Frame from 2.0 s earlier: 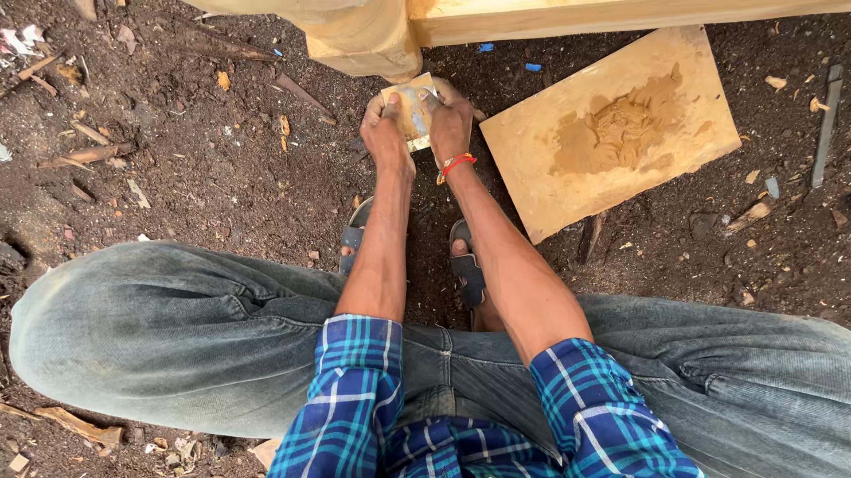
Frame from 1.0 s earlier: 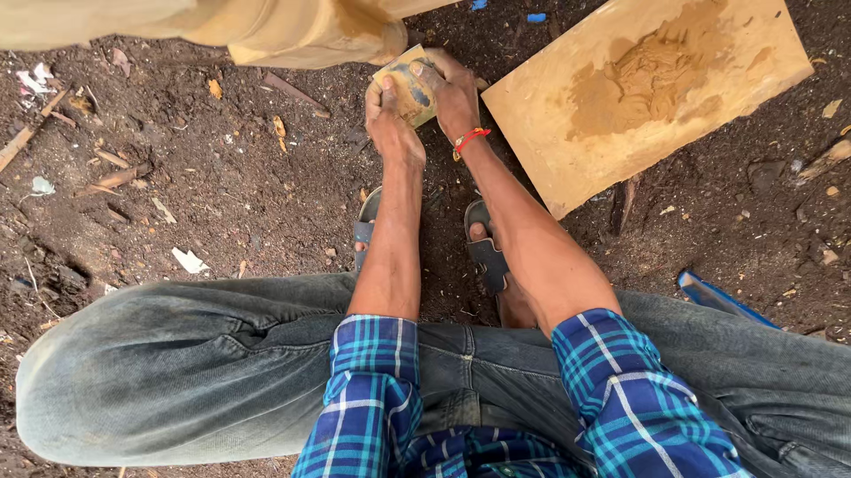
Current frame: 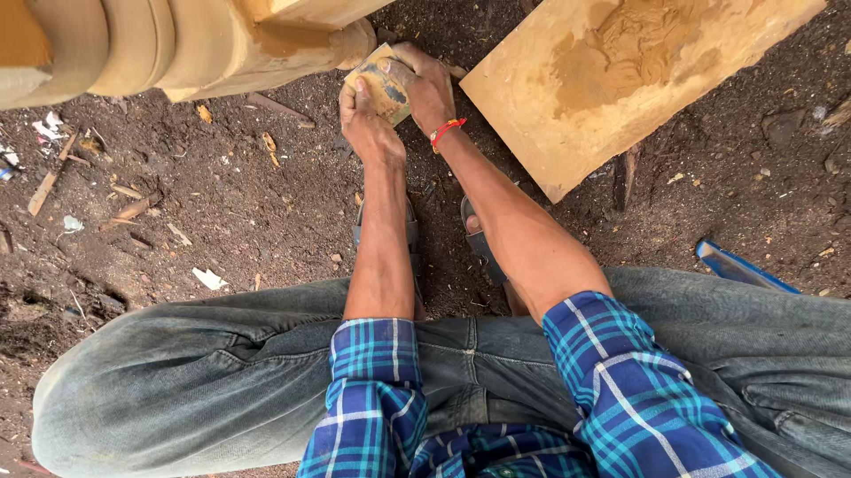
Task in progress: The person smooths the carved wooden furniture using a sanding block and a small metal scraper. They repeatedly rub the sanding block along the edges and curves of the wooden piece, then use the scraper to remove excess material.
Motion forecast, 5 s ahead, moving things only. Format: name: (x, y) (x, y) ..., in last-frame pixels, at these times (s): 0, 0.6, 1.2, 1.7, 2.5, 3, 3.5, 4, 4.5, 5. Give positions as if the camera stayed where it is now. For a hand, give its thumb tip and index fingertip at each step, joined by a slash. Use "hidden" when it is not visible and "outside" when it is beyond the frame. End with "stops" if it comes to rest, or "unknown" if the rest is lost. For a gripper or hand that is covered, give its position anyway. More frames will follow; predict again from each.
putty-stained flat metal scraper: (384, 85) (399, 86) (386, 90) (383, 87) (426, 96) (407, 89) (406, 85) (404, 90) (415, 93) (413, 86)
left hand: (357, 79)/(364, 72) (368, 83)/(373, 75) (360, 82)/(364, 73) (357, 77)/(362, 68) (392, 96)/(390, 86) (366, 83)/(372, 72) (372, 86)/(374, 75) (369, 85)/(373, 74) (383, 89)/(384, 79) (377, 83)/(380, 75)
right hand: (388, 64)/(386, 54) (400, 62)/(397, 60) (388, 68)/(386, 60) (384, 64)/(384, 59) (408, 74)/(404, 57) (390, 71)/(380, 61) (390, 60)/(380, 53) (383, 69)/(376, 60) (396, 75)/(389, 66) (391, 62)/(387, 56)

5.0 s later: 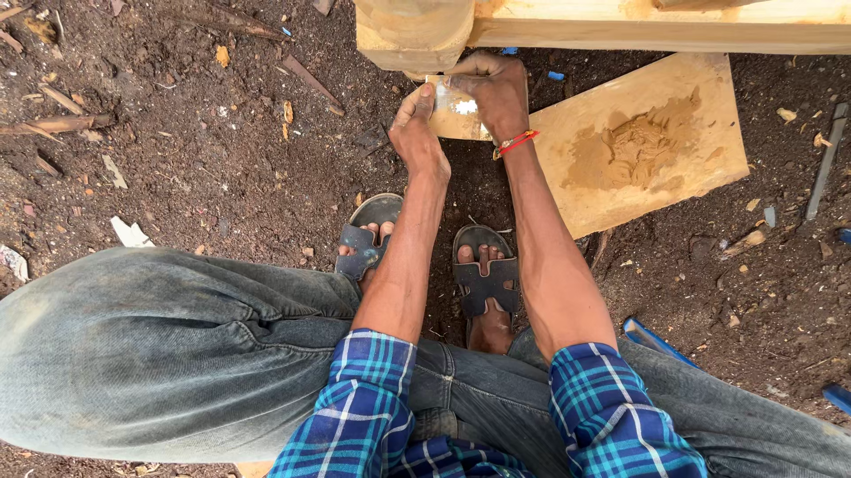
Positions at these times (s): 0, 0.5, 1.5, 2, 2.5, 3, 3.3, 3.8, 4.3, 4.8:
putty-stained flat metal scraper: (459, 108) (447, 114) (465, 95) (462, 99) (465, 96) (451, 97) (437, 88) (467, 92) (466, 100) (462, 100)
right hand: (451, 80)/(451, 73) (440, 83)/(440, 68) (450, 83)/(458, 62) (458, 86)/(459, 67) (460, 89)/(458, 68) (451, 102)/(455, 91) (449, 94)/(430, 74) (468, 95)/(464, 81) (467, 98)/(460, 77) (457, 100)/(454, 79)

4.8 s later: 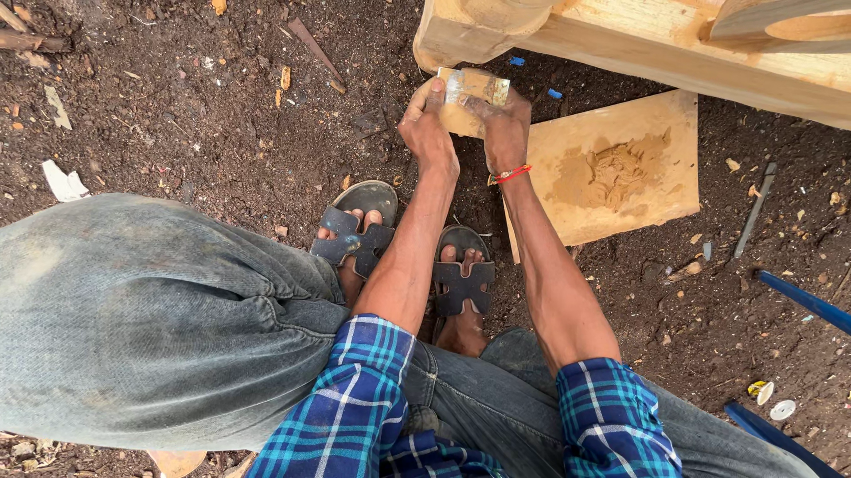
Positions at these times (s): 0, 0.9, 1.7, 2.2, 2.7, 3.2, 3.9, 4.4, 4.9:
putty-stained flat metal scraper: (471, 102) (483, 105) (460, 107) (456, 105) (497, 113) (495, 78) (463, 56) (447, 36) (482, 52)
left hand: (436, 85)/(438, 76) (449, 89)/(451, 82) (425, 90)/(428, 82) (421, 87)/(426, 81) (466, 101)/(469, 91) (436, 103)/(442, 87) (435, 45)/(438, 14) (448, 46)/(458, 2) (424, 31)/outside
right hand: (469, 100)/(468, 80) (486, 98)/(484, 85) (462, 101)/(458, 86) (456, 98)/(455, 83) (501, 103)/(499, 94) (504, 75)/(504, 66) (479, 52)/(484, 38) (459, 51)/(461, 34) (487, 51)/(498, 30)

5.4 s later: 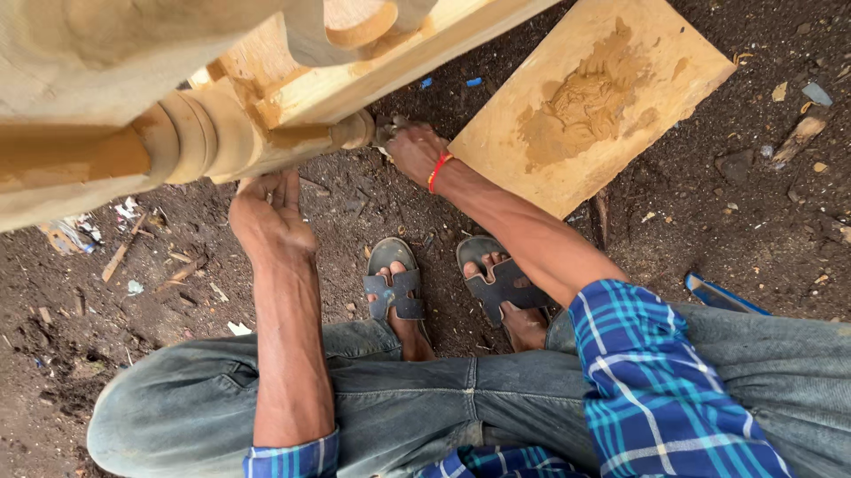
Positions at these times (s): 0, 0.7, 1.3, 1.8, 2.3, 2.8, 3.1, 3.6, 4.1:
putty-stained flat metal scraper: (386, 134) (355, 128) (368, 113) (367, 116) (367, 119) (375, 112) hidden hidden hidden
left hand: (271, 183)/(262, 166) (269, 187)/(251, 156) (267, 184)/(248, 149) (270, 181)/(250, 153) (275, 176)/(263, 144) (276, 178)/(259, 147) (284, 176)/(257, 149) (281, 176)/(258, 145) (283, 174)/(265, 147)
right hand: (397, 131)/(379, 126) (373, 141)/(349, 124) (377, 113)/(380, 111) (344, 121)/(333, 103) (355, 92)/(354, 75) (358, 85)/(358, 69) (355, 118)/(350, 100) (364, 97)/(359, 83) (351, 113)/(339, 95)

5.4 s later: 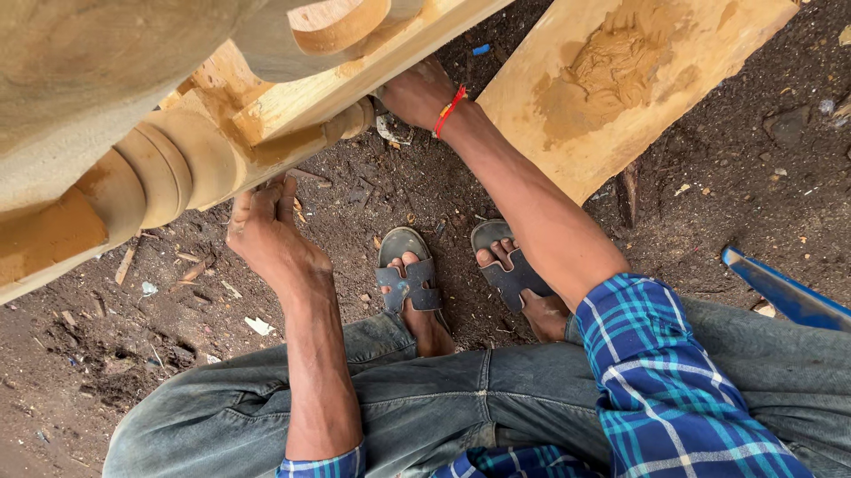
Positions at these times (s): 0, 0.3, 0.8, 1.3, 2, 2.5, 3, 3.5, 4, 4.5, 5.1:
putty-stained flat metal scraper: (380, 93) (364, 105) (376, 97) hidden hidden hidden hidden (384, 108) (380, 110) (384, 114) (376, 106)
right hand: (376, 83)/(369, 71) (373, 117)/(360, 100) (380, 90)/(379, 84) (377, 93)/(362, 75) (374, 72)/(365, 58) (363, 91)/(351, 72) (347, 79)/(340, 64) (393, 120)/(382, 96) (392, 125)/(380, 92) (398, 141)/(377, 108) (380, 117)/(377, 97)

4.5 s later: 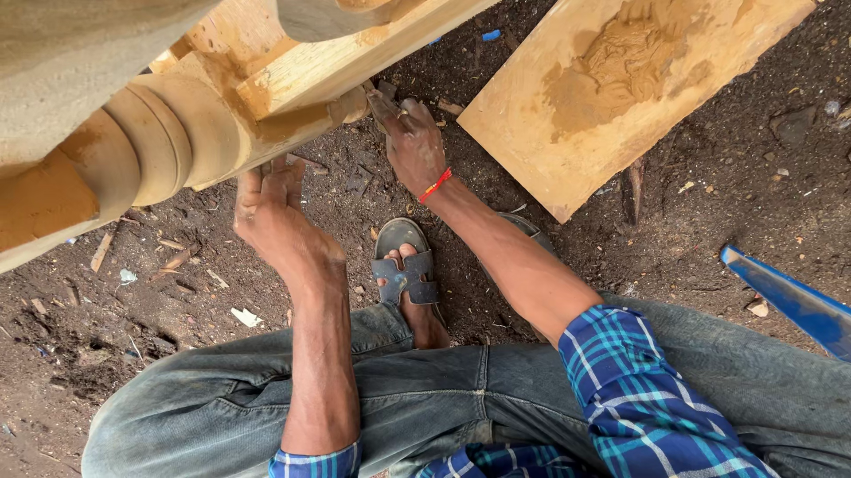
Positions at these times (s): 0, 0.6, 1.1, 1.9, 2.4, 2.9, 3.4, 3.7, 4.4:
putty-stained flat metal scraper: (382, 101) (372, 92) (370, 107) (374, 105) (387, 105) (384, 99) (380, 108) (368, 112) (415, 83)
left hand: (277, 175)/(256, 134) (274, 177)/(259, 139) (269, 181)/(251, 145) (270, 173)/(258, 143) (265, 177)/(263, 152) (267, 174)/(264, 144) (275, 167)/(273, 149) (280, 180)/(276, 151) (275, 168)/(264, 142)
right hand: (395, 130)/(374, 95) (376, 104)/(373, 82) (388, 121)/(373, 96) (392, 125)/(366, 95) (400, 110)/(388, 82) (390, 99)/(388, 77) (397, 120)/(375, 90) (385, 126)/(361, 93) (417, 74)/(420, 57)

